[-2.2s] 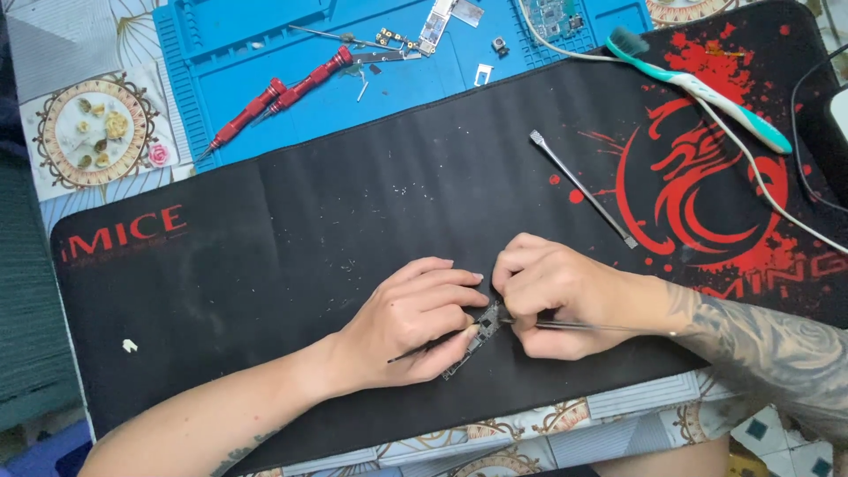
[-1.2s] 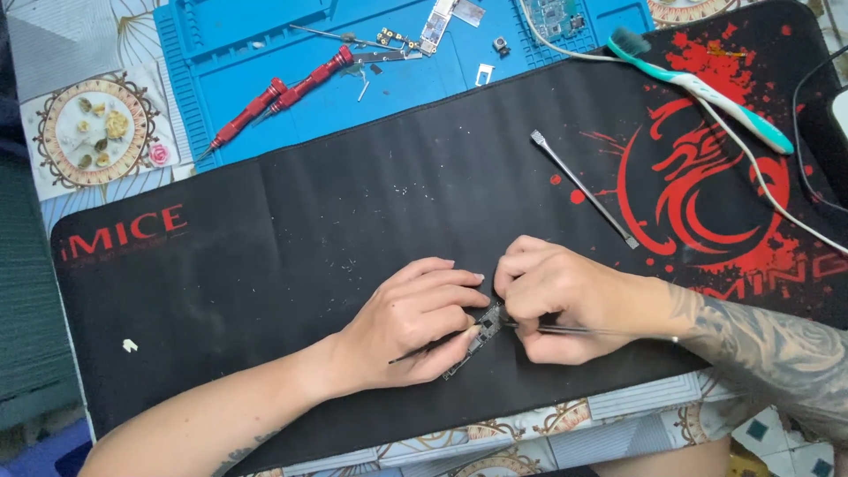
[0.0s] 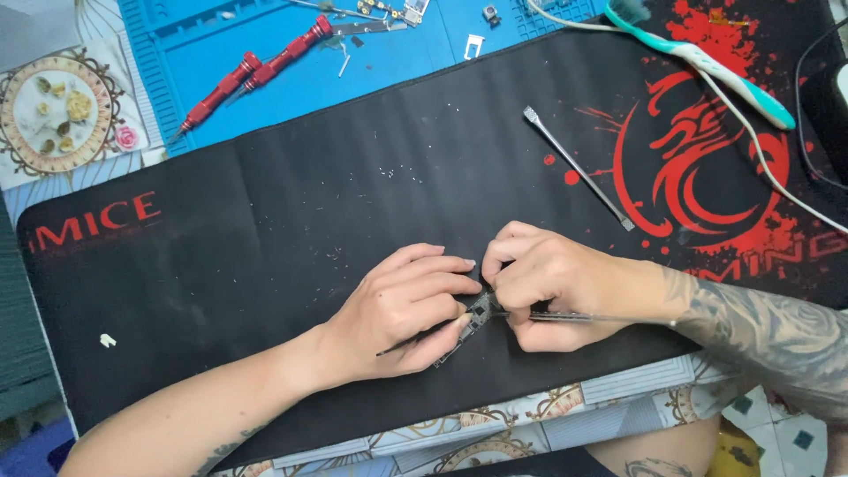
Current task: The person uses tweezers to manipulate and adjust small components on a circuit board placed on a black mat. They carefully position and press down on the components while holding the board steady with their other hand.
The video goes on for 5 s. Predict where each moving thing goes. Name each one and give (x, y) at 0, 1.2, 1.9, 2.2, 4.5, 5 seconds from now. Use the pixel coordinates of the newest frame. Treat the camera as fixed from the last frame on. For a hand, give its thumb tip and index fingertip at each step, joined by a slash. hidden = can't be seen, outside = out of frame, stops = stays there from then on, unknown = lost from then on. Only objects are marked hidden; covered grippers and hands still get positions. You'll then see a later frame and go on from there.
narrow circuit board: (466, 330) (468, 330) (468, 330) (468, 330) (459, 339) (454, 353)
left hand: (468, 320)/(460, 319) (469, 322)/(462, 321) (468, 322)/(461, 324) (469, 322)/(462, 324) (458, 337)/(445, 335) (451, 342)/(441, 346)

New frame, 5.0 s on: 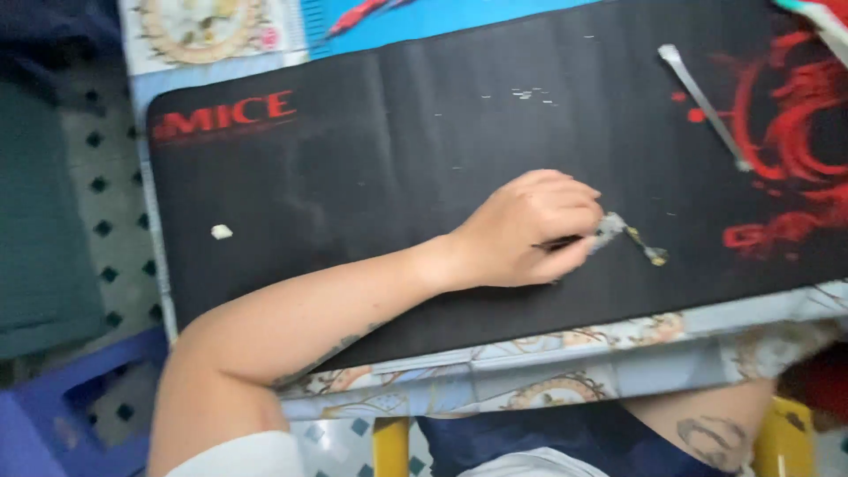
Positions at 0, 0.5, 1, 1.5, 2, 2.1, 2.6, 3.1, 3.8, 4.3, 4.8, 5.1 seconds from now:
metal tweezers: hidden hidden (621, 216) (676, 226) (692, 277) (685, 273) (683, 282) (678, 279) (687, 293) (688, 293) (684, 289) (673, 284)
narrow circuit board: (594, 242) (595, 225) (598, 227) (626, 230) (628, 231) (628, 230) (622, 235) stops
left hand: (592, 231)/(578, 239) (592, 229)/(568, 237) (596, 214)/(584, 220) (617, 223)/(602, 230) (609, 221)/(606, 221) (608, 222)/(605, 222) (602, 226)/(599, 229) stops

